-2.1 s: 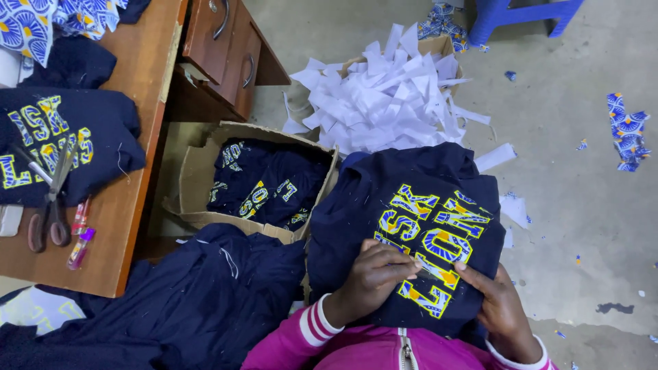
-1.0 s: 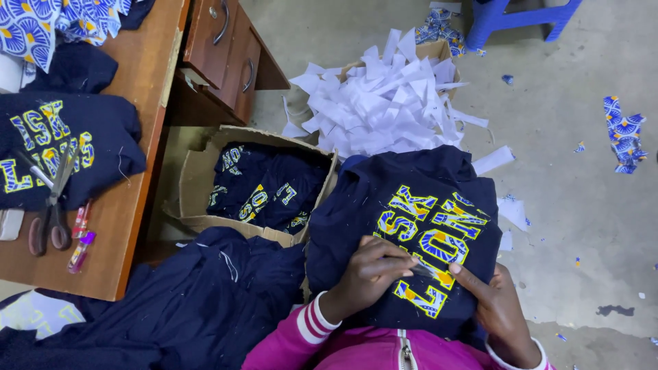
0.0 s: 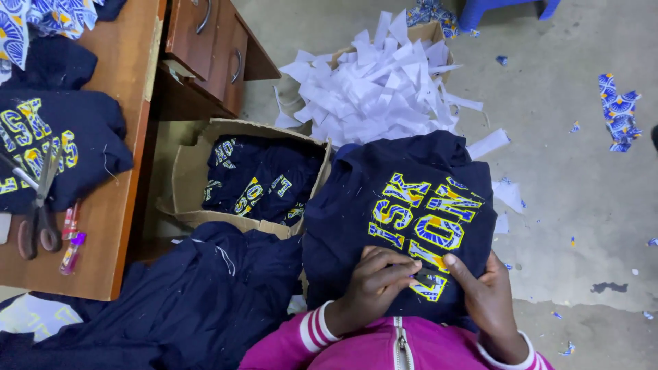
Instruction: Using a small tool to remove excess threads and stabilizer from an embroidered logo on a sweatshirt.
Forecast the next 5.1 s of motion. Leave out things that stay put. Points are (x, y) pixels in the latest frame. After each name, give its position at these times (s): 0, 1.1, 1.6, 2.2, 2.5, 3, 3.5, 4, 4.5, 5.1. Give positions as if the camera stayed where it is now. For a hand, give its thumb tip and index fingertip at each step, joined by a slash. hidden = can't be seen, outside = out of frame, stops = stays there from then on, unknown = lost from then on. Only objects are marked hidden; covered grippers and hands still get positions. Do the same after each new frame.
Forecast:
navy sweatshirt with ISK LIONS logo: (405, 226) (403, 225) (405, 212) (397, 208) (398, 210) (398, 210) (400, 211) (401, 212) (403, 214) (398, 221)
small thread snips: (422, 274) (418, 265) (404, 271) (381, 244) (380, 249) (381, 250) (385, 253) (375, 251) (376, 256) (387, 260)
left hand: (415, 283)/(419, 268) (413, 269)/(418, 260) (414, 280)/(411, 254) (380, 253)/(372, 235) (379, 254)/(376, 242) (382, 259)/(377, 244) (385, 261)/(381, 243) (376, 259)/(369, 243) (378, 264)/(371, 249) (377, 269)/(384, 255)
right hand: (450, 260)/(452, 247) (443, 243)/(442, 231) (441, 211)/(446, 194) (409, 243)/(421, 211) (413, 249)/(427, 225) (413, 251)/(429, 229) (414, 252)/(423, 232) (415, 254)/(421, 233) (423, 254)/(415, 255) (432, 270)/(421, 241)

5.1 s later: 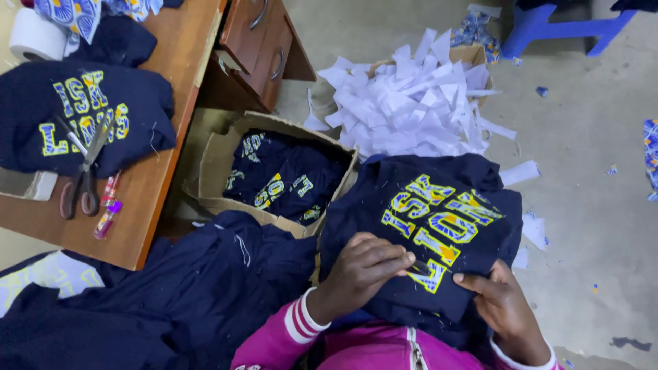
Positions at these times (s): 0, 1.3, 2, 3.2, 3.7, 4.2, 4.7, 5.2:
small thread snips: (416, 266) (426, 274) (431, 273) (438, 254) (440, 256) (441, 259) stops
left hand: (404, 274)/(414, 260) (419, 289)/(427, 275) (420, 277)/(427, 270) (429, 261)/(432, 246) (428, 260)/(434, 250) (431, 262)/(438, 254) (429, 265)/(435, 254) (429, 270)/(436, 255)
right hand: (456, 283)/(447, 253) (474, 258)/(460, 248) (474, 260)/(462, 252) (472, 267)/(463, 260) (471, 272)/(462, 265) (470, 274)/(462, 267) (473, 278)/(465, 269) (450, 284)/(441, 253)

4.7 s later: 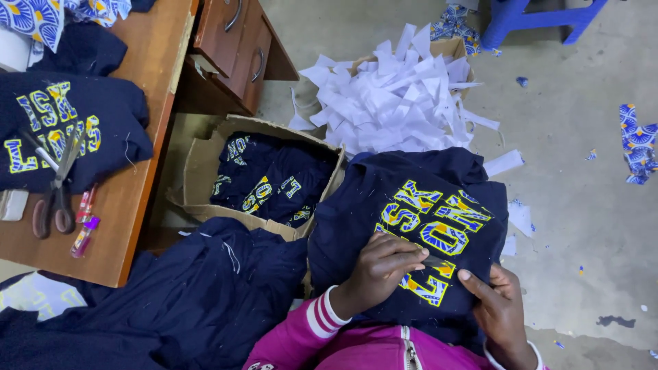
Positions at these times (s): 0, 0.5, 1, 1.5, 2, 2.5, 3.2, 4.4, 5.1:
navy sweatshirt with ISK LIONS logo: (416, 238) (415, 238) (418, 237) (419, 238) (419, 238) (425, 231) (436, 222) (437, 226) (437, 230)
small thread snips: (431, 261) (430, 263) (419, 260) (413, 251) (415, 257) (406, 270) (422, 260) (409, 261) (420, 253)
left hand: (420, 265)/(426, 255) (421, 271)/(427, 255) (412, 266)/(416, 253) (406, 259)/(409, 247) (406, 264)/(409, 254) (406, 283)/(401, 264) (423, 271)/(416, 254) (409, 274)/(404, 249) (415, 263)/(414, 247)
right hand: (465, 276)/(456, 267) (442, 283)/(432, 251) (456, 279)/(451, 257) (452, 286)/(456, 260) (452, 285)/(454, 263) (461, 274)/(470, 251) (430, 272)/(432, 257) (437, 280)/(443, 258) (455, 295)/(462, 278)

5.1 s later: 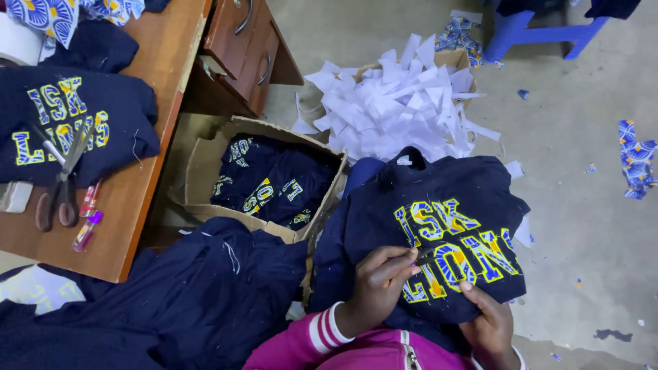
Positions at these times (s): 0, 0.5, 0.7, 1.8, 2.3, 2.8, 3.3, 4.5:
small thread snips: (422, 259) (421, 262) (423, 261) (423, 266) (416, 255) (414, 254) (414, 254) (417, 291)
left hand: (416, 269)/(415, 253) (418, 273)/(416, 256) (420, 272)/(418, 255) (419, 276)/(418, 258) (411, 266)/(420, 253) (410, 267)/(421, 255) (403, 262)/(412, 249) (418, 300)/(423, 288)
right hand: (454, 301)/(461, 284) (447, 302)/(457, 285) (447, 301)/(455, 287) (447, 293)/(450, 274) (449, 298)/(455, 272) (458, 315)/(444, 292) (452, 307)/(442, 290) (480, 294)/(468, 279)

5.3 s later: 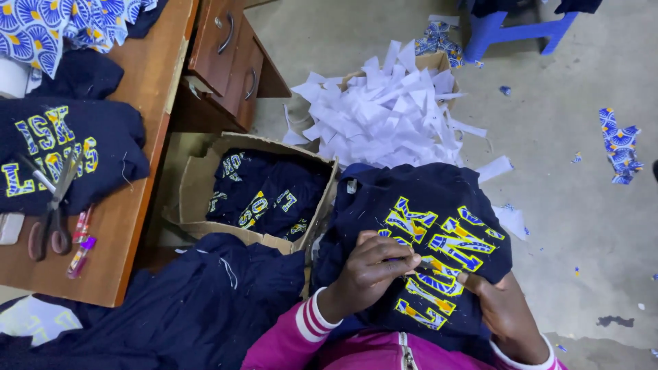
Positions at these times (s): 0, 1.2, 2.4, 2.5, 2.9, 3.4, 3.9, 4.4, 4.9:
small thread snips: (422, 263) (429, 264) (437, 264) (437, 264) (434, 266) (422, 265) (424, 266) (424, 264) (414, 271)
left hand: (412, 270)/(419, 261) (417, 270)/(427, 261) (423, 271)/(436, 262) (421, 273)/(436, 262) (423, 276)/(432, 261) (410, 276)/(416, 259) (414, 274)/(422, 260) (413, 270)/(419, 260) (404, 280)/(410, 266)
right hand: (463, 280)/(459, 247) (466, 269)/(454, 267) (468, 268)/(458, 269) (469, 270)/(460, 276) (469, 269)/(459, 271) (475, 274)/(461, 264) (476, 279)/(470, 257) (475, 280)/(468, 263) (483, 278)/(475, 259)

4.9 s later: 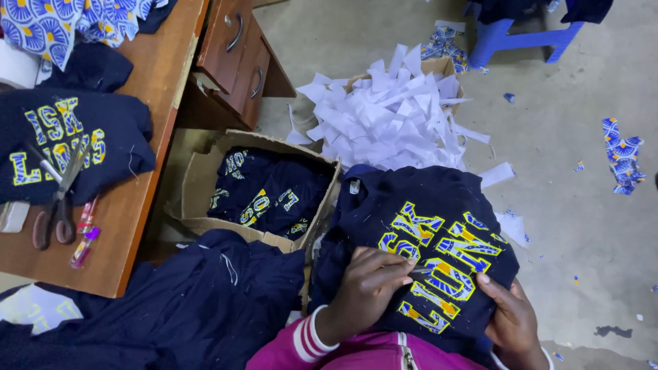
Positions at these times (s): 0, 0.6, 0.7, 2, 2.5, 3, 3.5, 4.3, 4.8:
navy sweatshirt with ISK LIONS logo: (430, 251) (427, 247) (426, 247) (425, 250) (424, 251) (424, 250) (423, 251) (416, 241) (413, 240)
small thread snips: (417, 270) (409, 271) (409, 270) (404, 277) (404, 274) (398, 274) (397, 272) (427, 285) (427, 287)
left hand: (407, 279)/(413, 265) (404, 280)/(407, 265) (405, 279)/(408, 264) (400, 290)/(398, 270) (402, 285)/(399, 269) (394, 283)/(391, 271) (395, 279)/(394, 268) (419, 295)/(422, 281) (418, 296)/(421, 284)
right hand: (484, 280)/(476, 262) (478, 282)/(469, 265) (476, 283)/(468, 264) (482, 280)/(461, 263) (478, 286)/(462, 266) (482, 284)/(463, 264) (480, 285)/(459, 265) (467, 261)/(456, 257) (464, 261)/(453, 257)

